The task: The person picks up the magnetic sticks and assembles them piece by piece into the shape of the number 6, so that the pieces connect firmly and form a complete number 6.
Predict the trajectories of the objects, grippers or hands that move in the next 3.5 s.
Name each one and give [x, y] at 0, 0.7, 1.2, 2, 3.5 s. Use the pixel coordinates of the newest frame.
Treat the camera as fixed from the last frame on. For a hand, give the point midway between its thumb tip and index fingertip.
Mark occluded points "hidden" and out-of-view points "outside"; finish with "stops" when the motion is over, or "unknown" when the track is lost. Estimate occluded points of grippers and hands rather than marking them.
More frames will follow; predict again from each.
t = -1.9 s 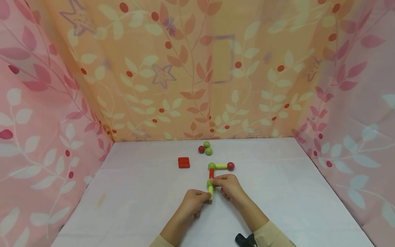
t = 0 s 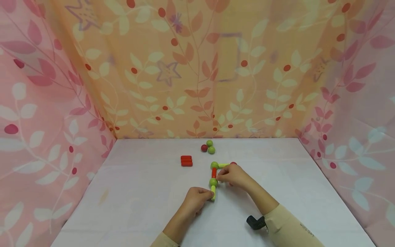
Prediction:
green magnetic ball: [212, 150] [212, 150] [212, 150] [211, 150] [223, 175]
right hand: [217, 178] [214, 146] [212, 149] [211, 149] [223, 177]

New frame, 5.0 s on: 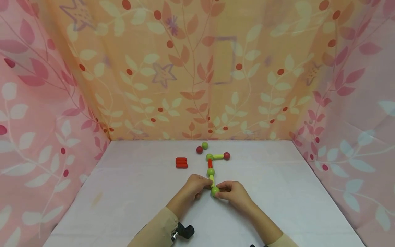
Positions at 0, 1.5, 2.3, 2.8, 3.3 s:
left hand: [211, 186] [209, 186] [210, 186] [209, 185] [201, 180]
right hand: [215, 193] [212, 191] [211, 181] stops

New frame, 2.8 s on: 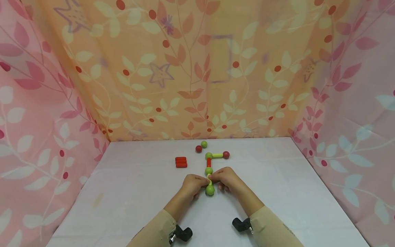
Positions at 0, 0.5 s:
left hand: [208, 183] [200, 179]

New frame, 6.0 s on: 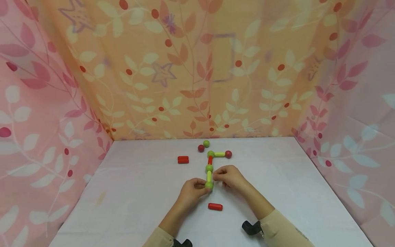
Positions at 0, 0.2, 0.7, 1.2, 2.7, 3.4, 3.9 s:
red magnetic stick: [215, 207] [215, 207] [215, 207] [215, 207] [220, 169] [217, 170] [218, 171]
right hand: [213, 178] [215, 183] [216, 201] [214, 208] [220, 171] [217, 171] [203, 148]

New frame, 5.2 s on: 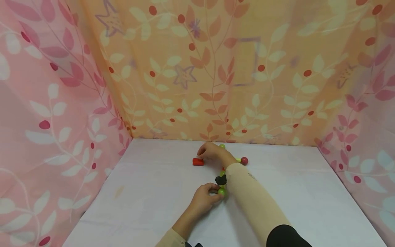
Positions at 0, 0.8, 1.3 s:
red magnetic stick: [198, 160] [198, 160] [205, 147]
right hand: [198, 157] [198, 160] [205, 149]

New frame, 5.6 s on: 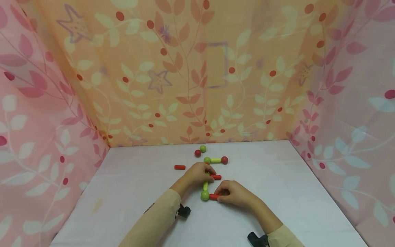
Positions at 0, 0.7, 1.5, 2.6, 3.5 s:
green magnetic ball: [203, 149] [203, 149] [203, 149] [202, 151] [212, 146]
right hand: [216, 198] [217, 194] [205, 141] [202, 150] [210, 148]

